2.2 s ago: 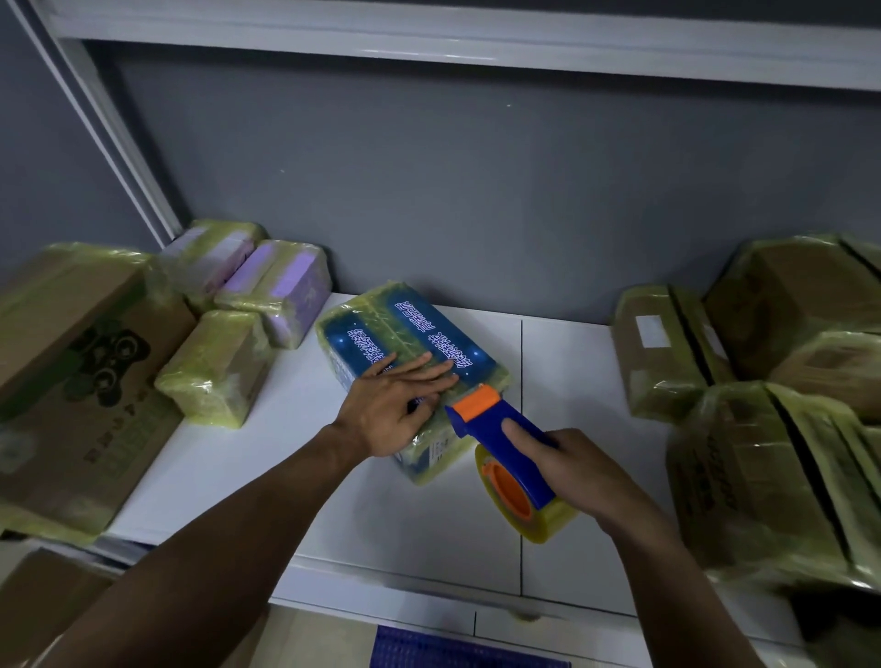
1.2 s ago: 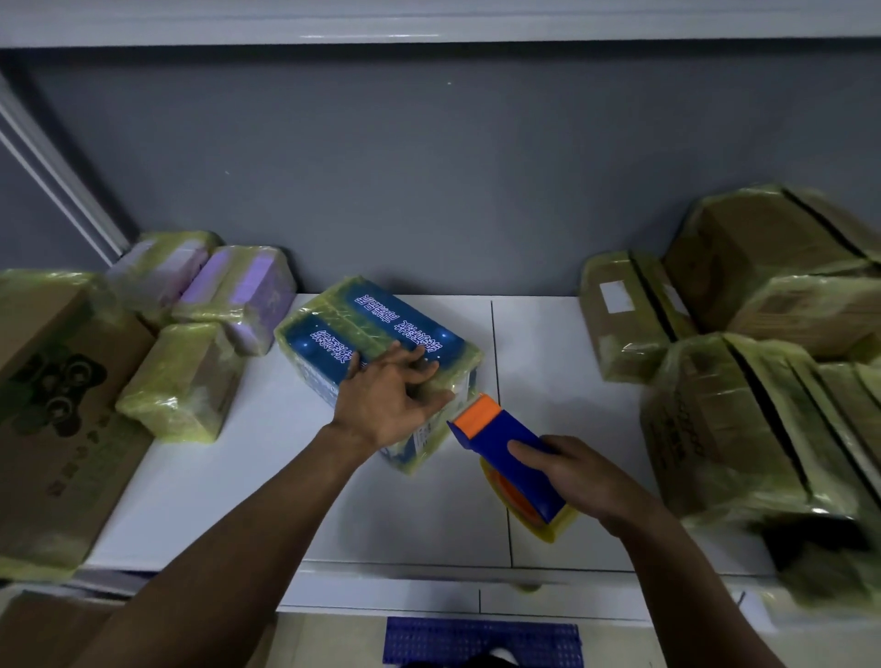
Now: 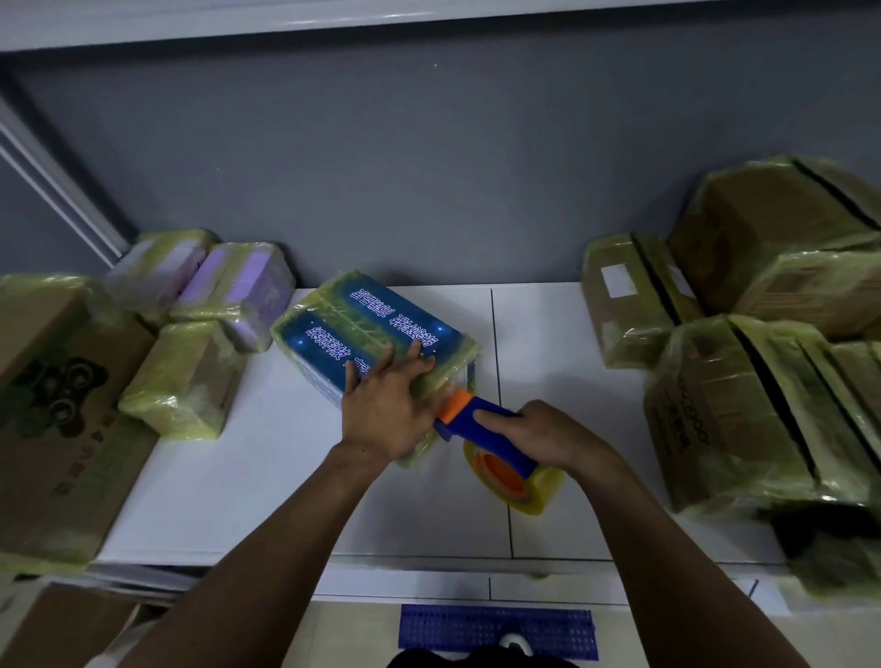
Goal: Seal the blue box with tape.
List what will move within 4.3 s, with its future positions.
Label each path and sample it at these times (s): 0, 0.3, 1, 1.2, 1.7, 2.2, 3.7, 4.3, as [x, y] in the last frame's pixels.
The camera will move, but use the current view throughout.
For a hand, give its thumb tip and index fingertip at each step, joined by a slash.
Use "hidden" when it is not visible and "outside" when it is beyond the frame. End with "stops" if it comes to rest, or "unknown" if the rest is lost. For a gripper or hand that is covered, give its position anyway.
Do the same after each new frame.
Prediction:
blue printed box: [374, 353] [374, 353] [374, 353] [367, 348] [395, 348] stops
blue and orange tape dispenser: [496, 445] [494, 442] [507, 429] [510, 446] [477, 455] [445, 462] [453, 458] [398, 418]
left hand: [450, 383]/[434, 356] [424, 373]/[432, 355] [433, 383]/[422, 352] [432, 418]/[400, 366] [403, 427]/[398, 366] [360, 432]/[385, 437] [314, 444]/[316, 448] [310, 428]/[305, 432]
right hand: [473, 412]/[495, 433] [467, 412]/[496, 426] [488, 398]/[516, 430] [496, 418]/[520, 455] [472, 439]/[484, 462] [444, 457]/[459, 466] [438, 463]/[475, 456] [364, 436]/[419, 384]

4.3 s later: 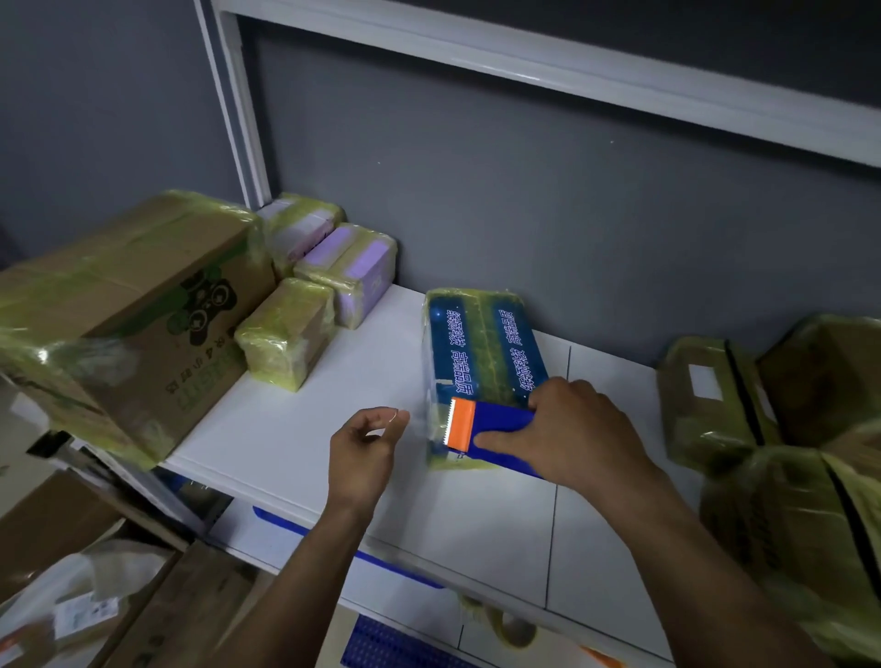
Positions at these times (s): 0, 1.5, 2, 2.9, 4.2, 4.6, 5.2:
blue printed box: [485, 366] [485, 366] [485, 366] [485, 366] [495, 378] stops
blue and orange tape dispenser: [504, 435] [511, 436] [541, 436] [545, 425] [568, 444] [580, 456] [583, 454]
left hand: [403, 414]/[397, 416] [443, 428]/[448, 394] [446, 427]/[450, 394] [467, 430]/[477, 404] [486, 447]/[483, 433] [481, 446]/[476, 431] [484, 460]/[493, 430]
right hand: [474, 439]/[526, 411] [481, 439]/[526, 412] [513, 438]/[554, 418] [509, 430]/[559, 403] [531, 449]/[570, 417] [549, 462]/[589, 442] [544, 458]/[592, 431]

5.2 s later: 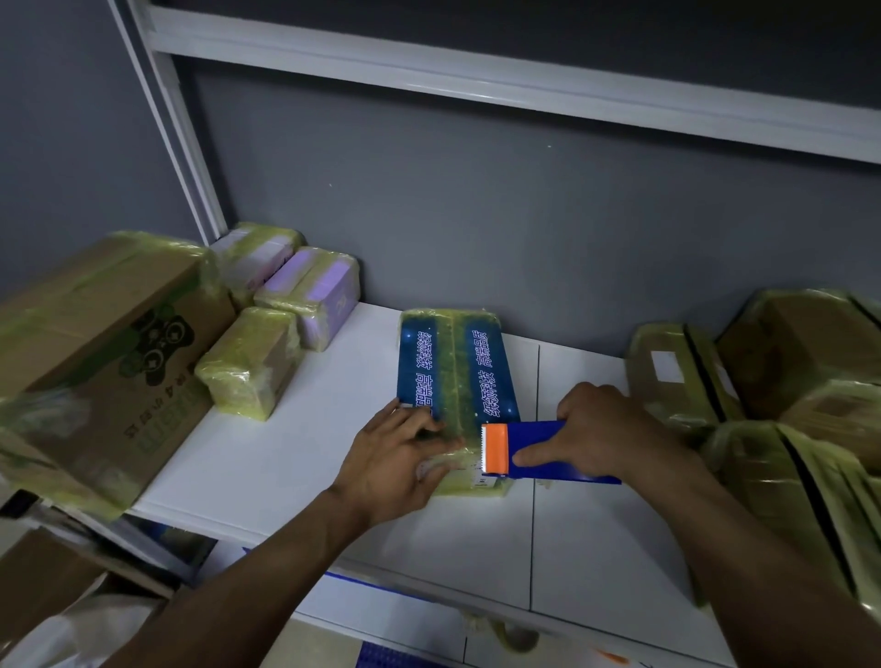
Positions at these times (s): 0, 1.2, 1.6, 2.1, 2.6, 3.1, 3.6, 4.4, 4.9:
blue printed box: [456, 391] [426, 375] [425, 374] [420, 378] stops
blue and orange tape dispenser: [546, 452] [551, 438] [545, 443] [534, 456] [512, 469] [540, 480] [540, 482] [519, 478] [504, 470]
left hand: [453, 469]/[459, 438] [399, 448]/[440, 413] [439, 437]/[436, 426] [435, 456]/[453, 430] [419, 452]/[428, 436] [424, 450]/[434, 431] [419, 451]/[442, 437] [442, 452]/[444, 426] [449, 450]/[436, 411]
right hand: [508, 460]/[554, 428] [518, 446]/[560, 421] [511, 448]/[551, 424] [501, 462]/[544, 440] [480, 476]/[521, 459] [510, 482]/[548, 477] [514, 482]/[550, 479] [492, 481]/[535, 477] [476, 474]/[520, 466]

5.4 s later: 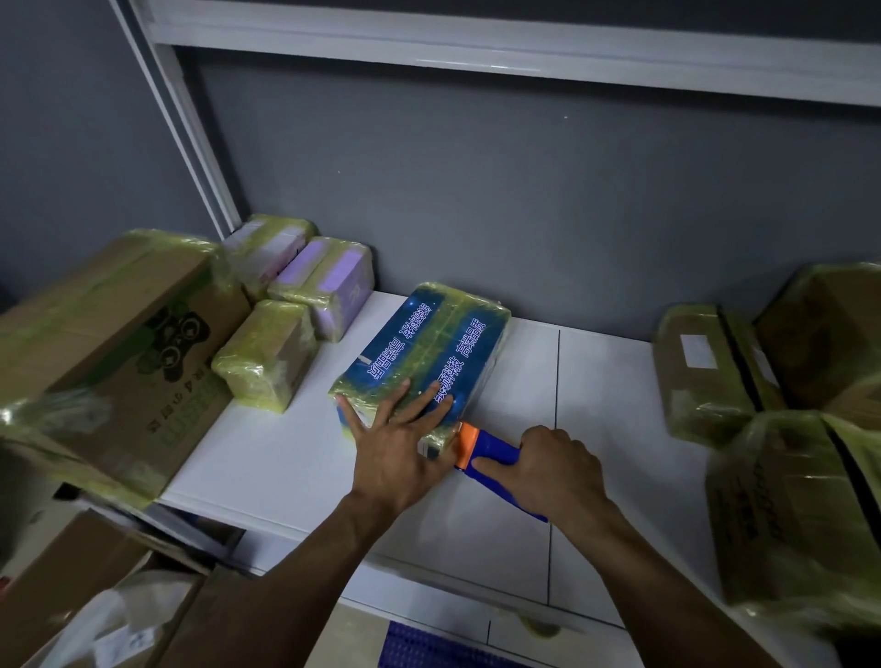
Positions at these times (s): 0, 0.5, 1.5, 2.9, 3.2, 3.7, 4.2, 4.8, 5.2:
blue printed box: [423, 365] [423, 365] [421, 364] [431, 357] [439, 359] [466, 354] stops
blue and orange tape dispenser: [501, 464] [499, 456] [525, 439] [536, 438] [533, 442] [515, 453] [495, 458] [497, 461] [494, 450]
left hand: [460, 445]/[451, 402] [461, 441]/[449, 402] [443, 440]/[392, 379] [473, 433]/[439, 378] [439, 430]/[435, 378] [412, 416]/[416, 377] [419, 434]/[434, 433] [378, 426]/[391, 429] [379, 412]/[374, 421]
right hand: [471, 458]/[525, 461] [474, 452]/[520, 450] [512, 433]/[550, 455] [532, 427]/[545, 441] [533, 424]/[541, 444] [508, 440]/[522, 455] [489, 450]/[490, 444] [489, 467]/[504, 459] [476, 455]/[516, 452]

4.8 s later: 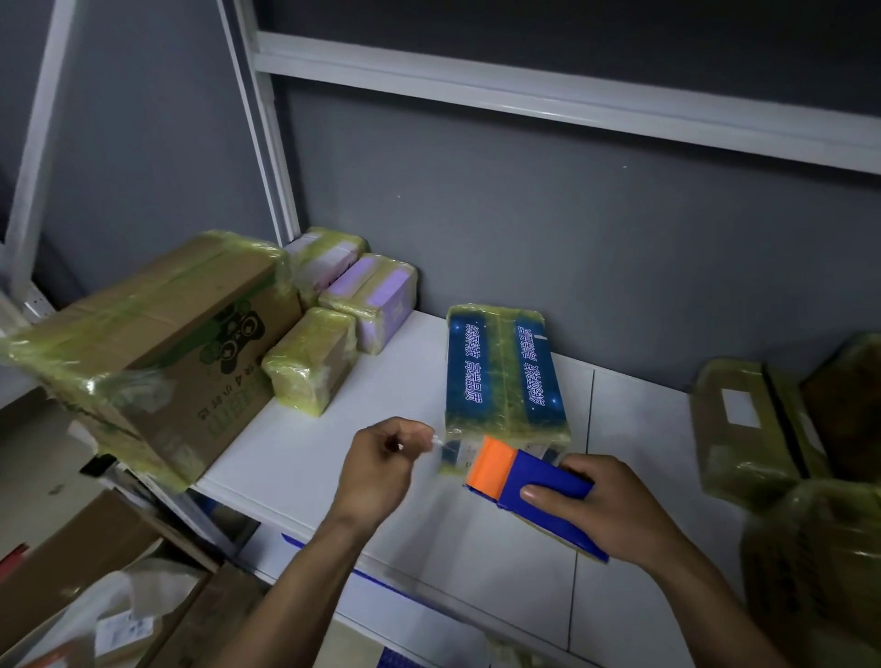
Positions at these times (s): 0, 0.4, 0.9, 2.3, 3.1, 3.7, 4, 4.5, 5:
blue and orange tape dispenser: [535, 492] [535, 479] [520, 455] [513, 430] [518, 439] [559, 450] [553, 444] [555, 446] [582, 446]
left hand: [418, 441]/[432, 446] [420, 428]/[415, 436] [404, 411]/[400, 415] [434, 427]/[459, 430] [451, 439]/[454, 414] [450, 435]/[465, 410] [462, 446]/[468, 418] [453, 449]/[475, 419] [437, 438]/[464, 400]
right hand: [529, 496]/[540, 491] [518, 481]/[555, 485] [499, 462]/[546, 449] [481, 440]/[535, 404] [490, 440]/[542, 407] [530, 452]/[581, 436] [522, 446]/[574, 417] [526, 447]/[572, 432] [549, 449]/[601, 431]

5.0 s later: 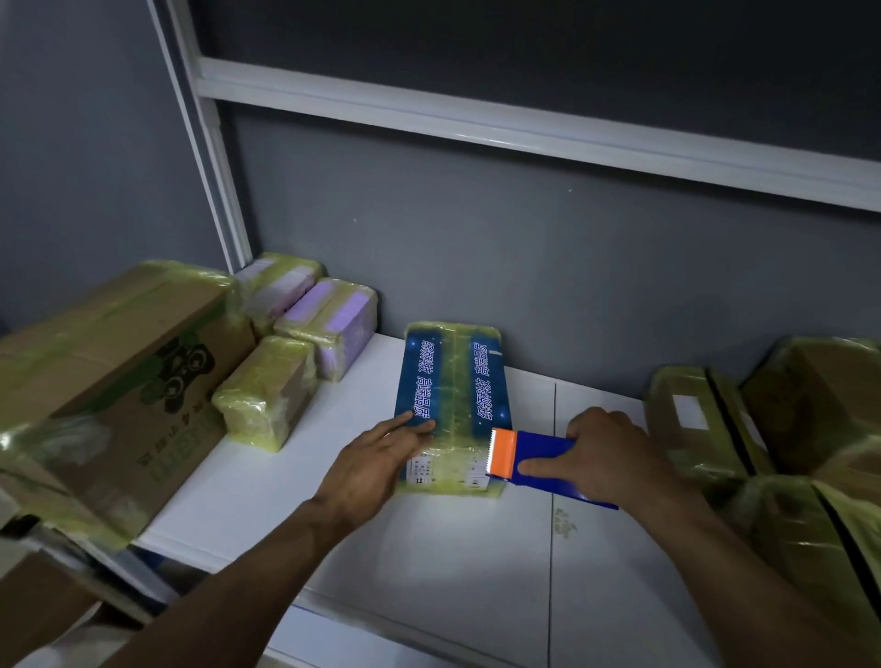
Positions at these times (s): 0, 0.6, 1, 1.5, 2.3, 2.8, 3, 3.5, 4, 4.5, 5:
blue printed box: [453, 399] [455, 400] [451, 396] [442, 397] [435, 398] [434, 392] [434, 392] [434, 392] [434, 392] [436, 397] [401, 366]
blue and orange tape dispenser: [548, 463] [549, 461] [546, 461] [564, 459] [586, 472] [554, 467] [536, 465] [507, 466] [503, 460] [544, 446] [527, 435]
left hand: [403, 465]/[429, 424] [462, 451]/[466, 430] [454, 448]/[466, 429] [423, 460]/[471, 423] [447, 444]/[453, 435] [470, 446]/[457, 429] [469, 445]/[455, 410] [476, 459]/[455, 414] [470, 447]/[451, 409] [461, 453]/[450, 421] [428, 407]/[419, 383]
right hand: [517, 468]/[565, 445] [517, 465]/[569, 446] [520, 466]/[558, 447] [540, 466]/[576, 441] [563, 477]/[599, 466] [533, 474]/[568, 454] [515, 473]/[550, 451] [482, 465]/[525, 459] [489, 455]/[525, 451] [532, 439]/[560, 451] [516, 414]/[542, 447]

